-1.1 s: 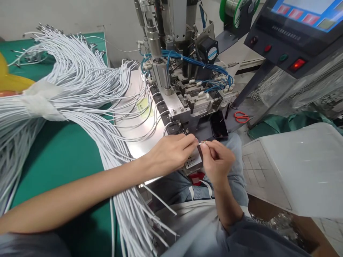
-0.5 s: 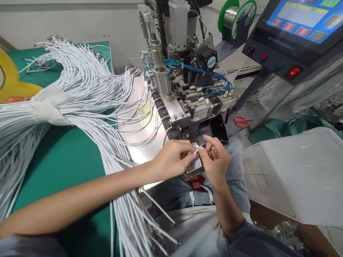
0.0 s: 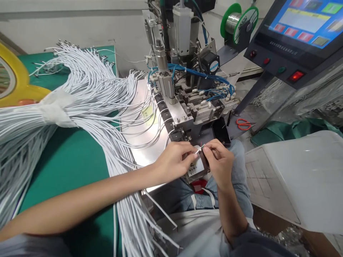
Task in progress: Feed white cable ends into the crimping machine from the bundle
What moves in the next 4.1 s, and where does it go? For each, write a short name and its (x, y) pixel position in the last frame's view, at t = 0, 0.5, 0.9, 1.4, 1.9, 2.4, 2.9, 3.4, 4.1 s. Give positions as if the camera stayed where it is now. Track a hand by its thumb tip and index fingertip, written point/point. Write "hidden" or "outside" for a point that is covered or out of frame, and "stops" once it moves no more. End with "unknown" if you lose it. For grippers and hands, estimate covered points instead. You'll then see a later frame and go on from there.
white cable: (198, 151) (192, 141) (190, 139) (189, 137) (188, 137) (174, 132) (168, 134) stops
white cable: hidden hidden hidden hidden hidden hidden (148, 163) (201, 144) (199, 147)
left hand: (195, 155)/(199, 159) (187, 148)/(188, 152) (179, 145)/(187, 144) (177, 146)/(186, 142) (179, 146)/(184, 144) (165, 143)/(170, 146) (202, 161)/(194, 161) (194, 147)/(201, 150) (189, 149)/(197, 156)
right hand: (205, 147)/(203, 150) (196, 140)/(196, 144) (191, 137)/(192, 141) (189, 137)/(192, 140) (188, 136)/(192, 140) (199, 164)/(196, 168) (191, 178)/(191, 183) (210, 146)/(200, 143) (201, 146)/(198, 149)

